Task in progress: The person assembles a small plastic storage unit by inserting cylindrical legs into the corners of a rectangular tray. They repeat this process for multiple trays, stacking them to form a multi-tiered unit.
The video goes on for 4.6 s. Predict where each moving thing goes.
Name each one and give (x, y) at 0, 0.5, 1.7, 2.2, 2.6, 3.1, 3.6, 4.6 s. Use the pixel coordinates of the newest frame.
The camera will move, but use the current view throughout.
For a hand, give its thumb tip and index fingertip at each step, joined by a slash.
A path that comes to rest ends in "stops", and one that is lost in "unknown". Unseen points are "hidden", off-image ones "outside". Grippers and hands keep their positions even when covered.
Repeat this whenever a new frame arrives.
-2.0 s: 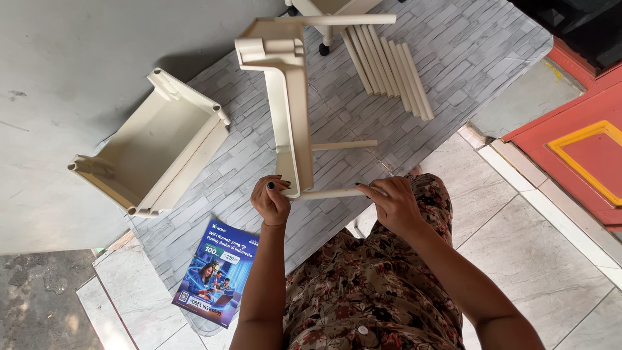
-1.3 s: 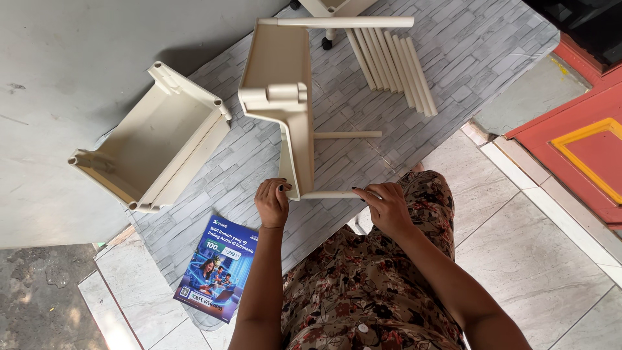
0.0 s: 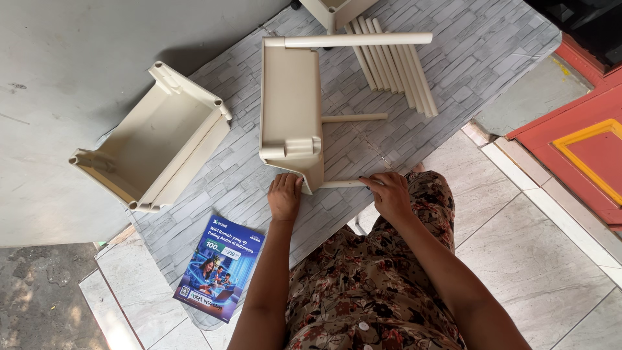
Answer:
cream plastic tray with legs: (293, 112) (288, 106) (288, 96) stops
cream plastic rod: (350, 183) (348, 176) (355, 166) stops
cream plastic rod: (424, 79) (424, 79) (424, 79) (419, 74) (422, 80) (432, 98) (378, 145) (357, 191)
left hand: (302, 176)/(296, 182) (299, 169)/(295, 175) (302, 165)/(299, 160) (301, 163)/(300, 161) (301, 163)/(300, 162) (299, 166)/(298, 161) (306, 185)/(303, 177) (307, 185)/(317, 190)
right hand: (372, 189)/(361, 179) (370, 180)/(360, 171) (433, 118)/(438, 109) (432, 115)/(435, 109) (430, 120)/(433, 119) (433, 144)/(440, 146) (404, 181)/(398, 171) (402, 181)/(390, 193)

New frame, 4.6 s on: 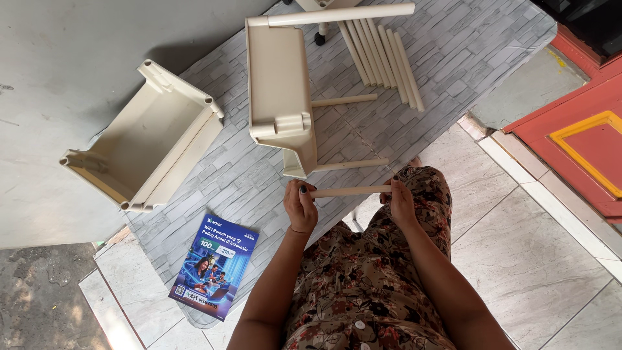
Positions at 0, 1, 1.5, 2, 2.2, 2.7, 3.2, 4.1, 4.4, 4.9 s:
cream plastic rod: (352, 191) (349, 181) (342, 181) (350, 179) (380, 152) (358, 140) (346, 131) (347, 122) (342, 127) (347, 129)
left hand: (302, 185)/(312, 190) (301, 176)/(309, 182) (292, 174)/(308, 182) (282, 173)/(295, 176) (260, 168)/(263, 162) (249, 140)/(264, 119) (259, 131)/(276, 127) (260, 116)/(280, 125) (281, 113)/(284, 119) (284, 115)/(285, 116)
right hand: (397, 179)/(386, 191) (393, 158)/(379, 149) (375, 177)/(379, 168) (396, 179)/(394, 179) (422, 161)/(417, 164) (405, 150)/(401, 148) (402, 134)/(405, 126) (405, 122)/(409, 110) (391, 135)/(381, 120) (390, 137)/(379, 127)

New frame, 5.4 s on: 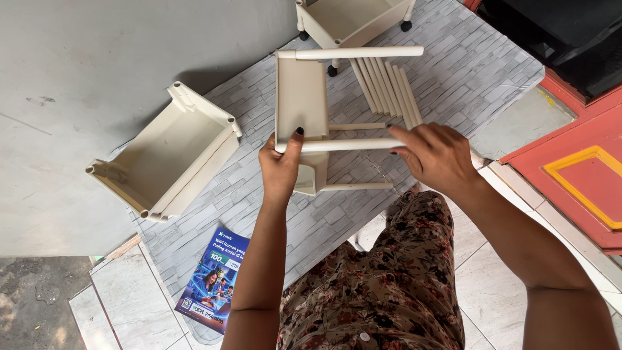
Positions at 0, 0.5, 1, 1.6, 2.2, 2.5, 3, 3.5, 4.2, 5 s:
cream plastic tray with legs: (301, 117) (293, 136) (292, 137) (299, 138) (298, 137) (299, 135) (300, 137) (301, 136) (302, 137) (296, 138)
cream plastic rod: (357, 187) (353, 205) stops
cream plastic rod: (360, 145) (350, 173) stops
left hand: (299, 132)/(302, 135) (289, 159)/(291, 158) (286, 162)/(288, 165) (280, 164)/(293, 163) (283, 162)/(293, 163) (285, 160)/(296, 163) (286, 161)/(296, 166) (284, 161)/(294, 163) (293, 162)/(293, 160) (286, 162)/(289, 161)
right hand: (395, 142)/(394, 128) (388, 173)/(378, 165) (385, 185)/(373, 171) (398, 180)/(377, 173) (390, 180)/(382, 163) (395, 174)/(377, 166) (399, 185)/(374, 170) (386, 183)/(370, 168) (388, 189)/(367, 172) (391, 183)/(367, 167)

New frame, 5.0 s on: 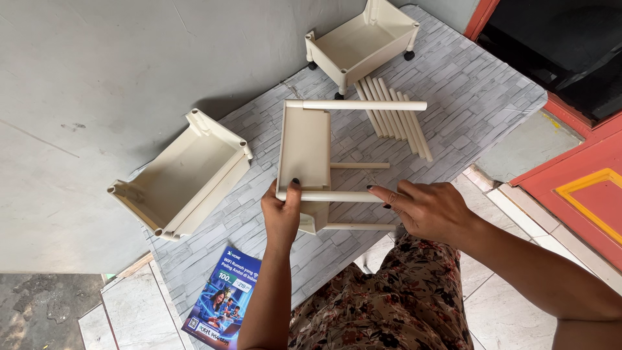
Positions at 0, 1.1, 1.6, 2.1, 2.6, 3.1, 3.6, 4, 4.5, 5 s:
cream plastic tray with legs: (305, 159) (305, 157) (305, 157) (308, 160) (309, 160) (307, 157) (307, 158) (306, 161) (307, 163) (311, 136)
cream plastic rod: (360, 227) (360, 223) (360, 223) (364, 225) (366, 226) (363, 223) (363, 224) (360, 227) (358, 234) (321, 224)
cream plastic rod: (358, 196) (357, 195) (358, 194) (359, 197) (359, 195) (356, 192) (356, 194) (350, 194) (350, 191) (383, 127)
left hand: (296, 182)/(298, 182) (297, 182)/(299, 179) (298, 181)/(299, 181) (295, 183)/(303, 184) (297, 181)/(302, 183) (295, 180)/(301, 181) (294, 182)/(297, 177) (293, 181)/(300, 184) (297, 178)/(298, 177) (245, 185)/(241, 172)
right hand: (397, 203)/(373, 188) (407, 196)/(378, 186) (400, 203)/(376, 185) (391, 201)/(375, 185) (394, 203)/(375, 186) (383, 193)/(390, 180) (384, 200)/(389, 189) (383, 199)/(363, 186) (378, 196)/(369, 188) (411, 145)/(409, 142)

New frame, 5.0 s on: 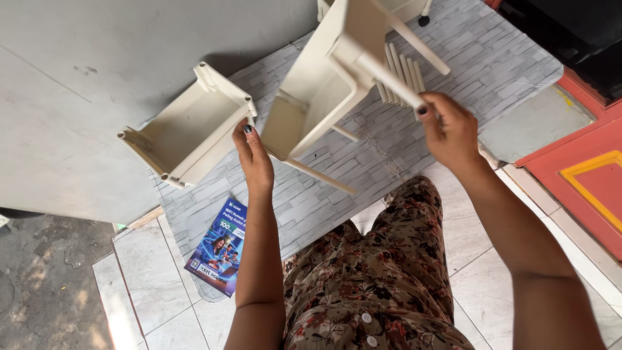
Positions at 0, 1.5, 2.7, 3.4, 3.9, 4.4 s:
cream plastic tray with legs: (319, 86) (348, 98) (348, 70) (346, 73) (346, 65) (336, 56)
cream plastic rod: (321, 177) (298, 168) (285, 111) (283, 107) (280, 96) hidden
cream plastic rod: (394, 84) (411, 143) (382, 151) (372, 158) (363, 153) (299, 137)
left hand: (248, 131)/(245, 120) (283, 160)/(269, 137) (278, 97)/(277, 87) (304, 144)/(294, 124) (334, 136)/(318, 114) (281, 88)/(284, 79)
right hand: (420, 104)/(419, 101) (421, 149)/(426, 124) (379, 153)/(382, 147) (422, 131)/(428, 112) (424, 90)/(431, 65) (386, 113)/(390, 98)

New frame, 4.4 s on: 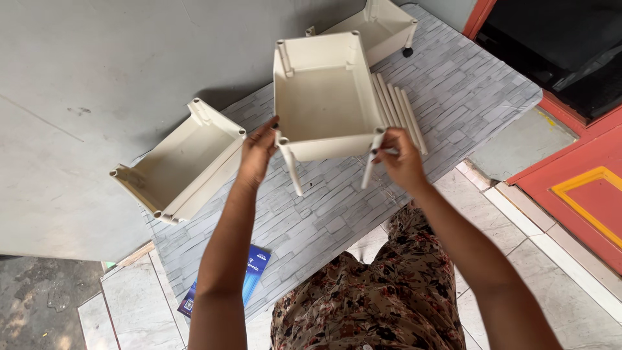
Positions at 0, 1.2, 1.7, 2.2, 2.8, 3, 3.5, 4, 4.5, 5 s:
cream plastic tray with legs: (325, 97) (321, 97) (317, 107) (300, 64) (274, 38) (269, 40) (273, 46) (273, 52) stops
cream plastic rod: (294, 175) (273, 163) (265, 169) (233, 120) (205, 74) (205, 71) (210, 71) (213, 77) (219, 87) (219, 87)
cream plastic tray without legs: (181, 162) (181, 162) (181, 162) (181, 162) (181, 162) (181, 162) (181, 162) (181, 162) (181, 162) (180, 176)
left hand: (274, 130)/(276, 120) (305, 173)/(287, 164) (315, 177)/(291, 165) (267, 129)/(252, 119) (224, 85)/(217, 84) (219, 82)/(217, 82) (225, 82)/(225, 83) (225, 87)/(216, 84) (234, 179)/(214, 160) (215, 190)/(215, 186)
right hand: (376, 148)/(379, 134) (391, 97)/(390, 77) (373, 83)/(374, 61) (380, 47)/(379, 27) (351, 32)/(350, 14) (343, 38)/(343, 21) (341, 44)/(343, 27) (340, 59)/(343, 40) (323, 110)/(328, 89) (318, 146)/(315, 133)

